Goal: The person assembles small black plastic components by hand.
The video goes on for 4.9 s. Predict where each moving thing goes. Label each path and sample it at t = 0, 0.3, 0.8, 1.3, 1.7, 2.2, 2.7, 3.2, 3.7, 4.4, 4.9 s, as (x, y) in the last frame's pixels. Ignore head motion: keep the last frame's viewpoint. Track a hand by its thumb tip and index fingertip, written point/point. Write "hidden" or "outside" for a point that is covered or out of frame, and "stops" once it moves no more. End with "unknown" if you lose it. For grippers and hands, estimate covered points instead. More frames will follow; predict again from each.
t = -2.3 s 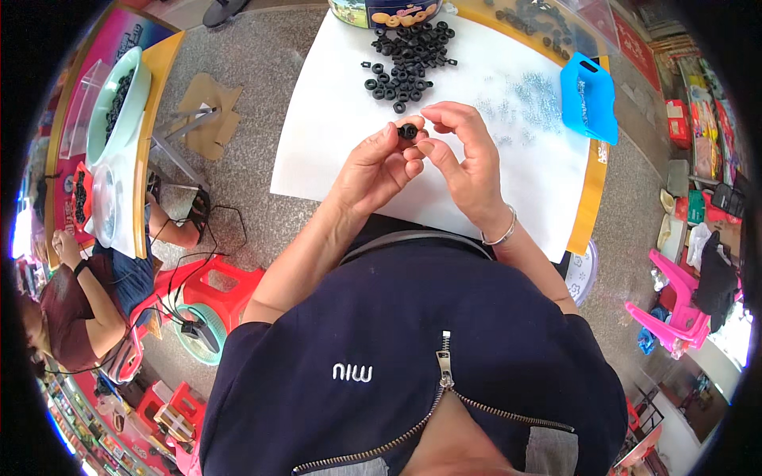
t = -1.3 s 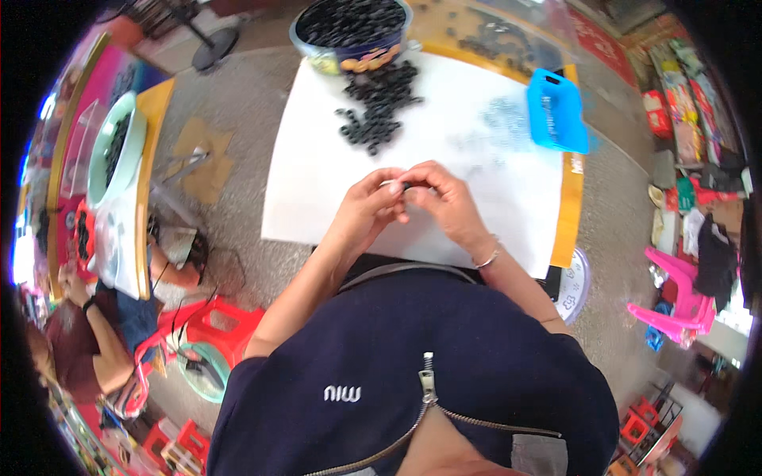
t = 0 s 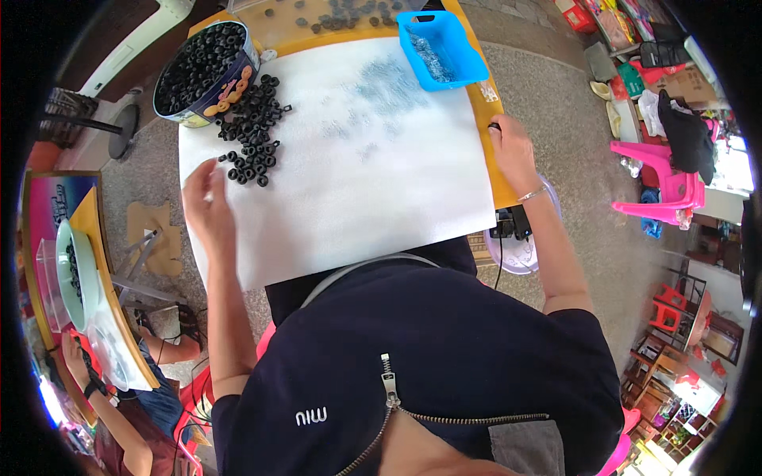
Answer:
black plastic ring component: hidden hidden hidden hidden hidden hidden hidden hidden hidden (280, 160) (293, 207)
left hand: (224, 169)/(217, 160) (200, 188)/(181, 190) (202, 187)/(180, 191) (202, 186)/(180, 190) (204, 188)/(184, 190) (203, 186)/(185, 188) (204, 187)/(187, 189) (203, 185)/(186, 189) (202, 185)/(185, 189) (200, 185)/(182, 187) (282, 206)/(283, 199)
right hand: (495, 128)/(496, 122) (488, 127)/(493, 128) (489, 131)/(491, 129) (484, 130)/(487, 128) (485, 131)/(489, 130) (482, 132)/(488, 131) outside outside (290, 105)/(281, 93) (286, 168)/(281, 157) (306, 212)/(285, 198)

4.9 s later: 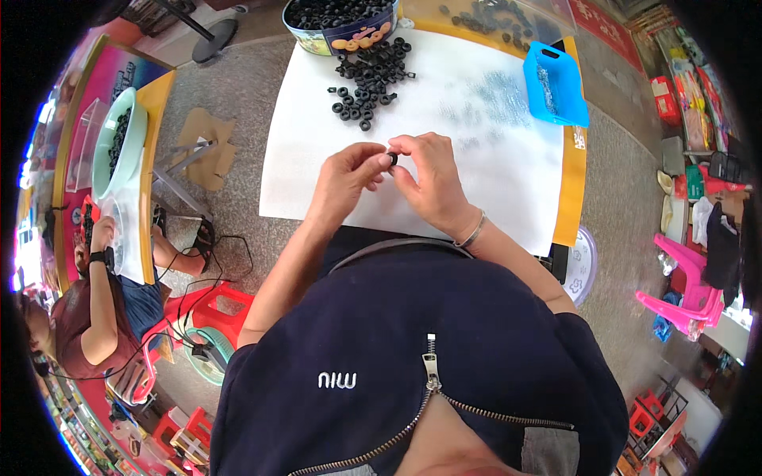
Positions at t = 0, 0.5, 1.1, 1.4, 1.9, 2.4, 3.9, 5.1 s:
black plastic ring component: (392, 158) (389, 153) (375, 148) (376, 150) (376, 149) (382, 149) (369, 143) (374, 145)
small black plastic insert: (394, 96) (394, 96) (394, 96) (394, 96) (394, 96) (394, 96) (397, 103) (379, 142)
left hand: (381, 153)/(381, 149) (381, 151)/(392, 144) (366, 148)/(380, 139) (366, 149)/(379, 140) (366, 148)/(381, 141) (372, 148)/(386, 141) (359, 142)/(376, 135) (369, 145)/(378, 137)
right hand: (403, 167)/(394, 144) (450, 147)/(449, 126) (482, 135)/(483, 121) (454, 173)/(458, 147) (470, 176)/(474, 162) (448, 156)/(448, 151) (398, 108)/(396, 100) (388, 144)/(380, 135)

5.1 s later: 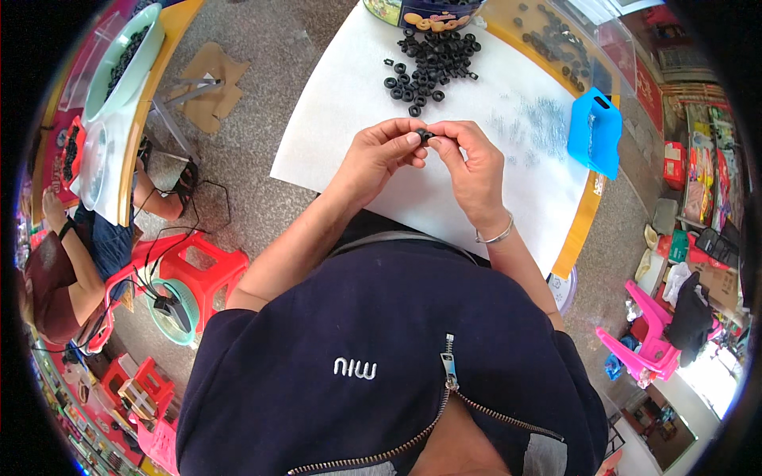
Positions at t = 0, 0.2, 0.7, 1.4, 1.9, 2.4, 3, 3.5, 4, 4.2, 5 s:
left hand: (414, 134)/(424, 127) (416, 135)/(425, 128) (424, 144)/(434, 144) (433, 155)/(441, 156) (431, 152)/(443, 157) (434, 153)/(444, 155) (433, 155)/(446, 160) (403, 131)/(431, 134) (409, 135)/(438, 142) (417, 137)/(437, 144) (420, 143)/(433, 141)
right hand: (439, 140)/(434, 129) (440, 142)/(436, 131) (438, 151)/(434, 139) (435, 164)/(433, 150) (436, 164)/(432, 149) (436, 161)/(433, 149) (436, 158)/(429, 143) (437, 150)/(438, 129) (433, 152)/(428, 128) (422, 158)/(416, 132) (437, 157)/(433, 139)

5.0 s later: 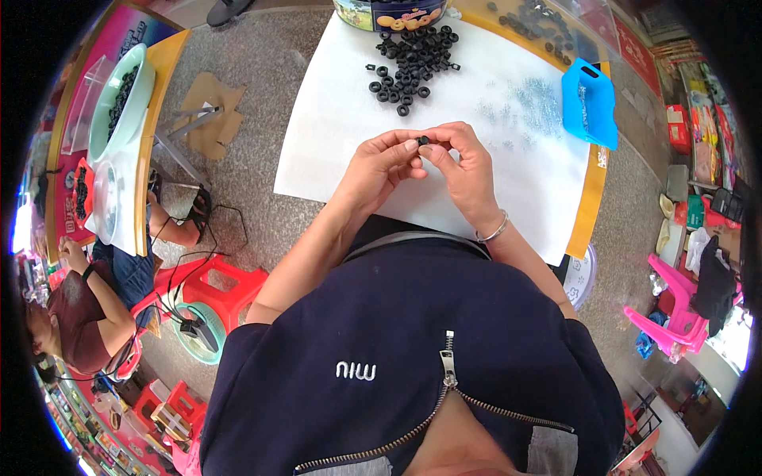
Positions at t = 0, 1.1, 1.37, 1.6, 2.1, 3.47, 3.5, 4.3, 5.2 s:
left hand: (412, 141)/(426, 138) (413, 141)/(420, 135) (412, 142)/(419, 136) (413, 143)/(420, 139) (421, 153)/(426, 151) (423, 159)/(436, 160) (423, 159)/(436, 161) (430, 170)/(438, 173) (406, 139)/(424, 136)
right hand: (430, 152)/(424, 136) (435, 141)/(429, 132) (434, 145)/(428, 137) (432, 150)/(430, 138) (435, 162)/(436, 154) (426, 171)/(430, 162) (425, 173)/(429, 164) (424, 168)/(416, 158) (428, 151)/(417, 135)

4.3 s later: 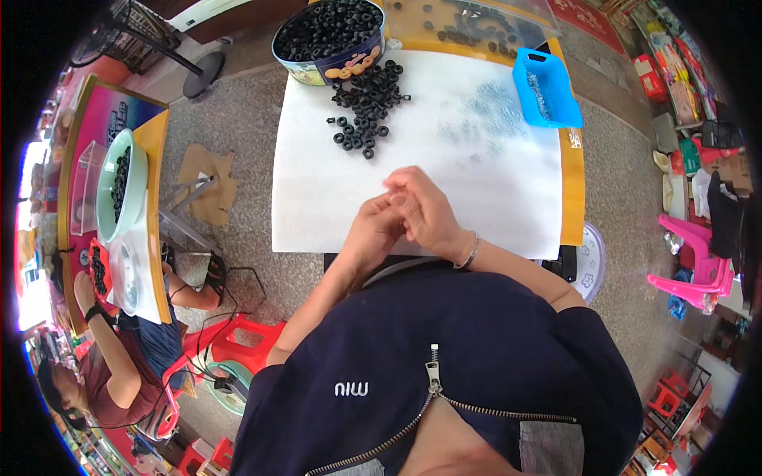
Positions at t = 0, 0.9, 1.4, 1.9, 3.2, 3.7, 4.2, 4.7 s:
black plastic ring component: hidden (385, 183) (388, 179) (387, 177) (398, 189) stops
left hand: (405, 200)/(416, 201) (374, 179)/(393, 170) (381, 180)/(390, 170) (376, 178)/(388, 171) (394, 187)/(400, 180) stops
right hand: (397, 201)/(390, 193) (396, 185)/(381, 173) (405, 181)/(395, 171) (405, 178)/(398, 169) (413, 191)/(403, 183) (411, 188)/(401, 181) (409, 188)/(400, 182) (413, 184)/(407, 177)

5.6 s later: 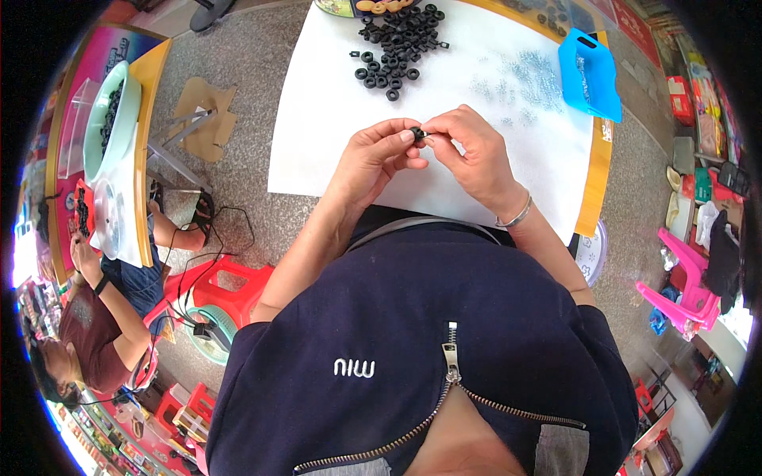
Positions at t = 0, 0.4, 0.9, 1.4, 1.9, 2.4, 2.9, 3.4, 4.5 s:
black plastic ring component: (417, 134) (417, 139) (415, 137) (413, 135) (410, 134) (394, 126) (408, 128) stops
left hand: (408, 131)/(420, 127) (411, 134)/(421, 131) (410, 133)/(421, 128) (415, 137)/(426, 132) (396, 126)/(419, 130) (370, 119)/(406, 114) (397, 125)/(417, 118) (400, 126)/(411, 119) (407, 130)/(416, 124)
right hand: (436, 137)/(431, 131) (430, 145)/(424, 133) (428, 141)/(423, 127) (424, 151)/(419, 136) (404, 146)/(397, 119) (414, 140)/(409, 112) (422, 137)/(410, 120) (423, 135)/(418, 123) (429, 135)/(425, 123)

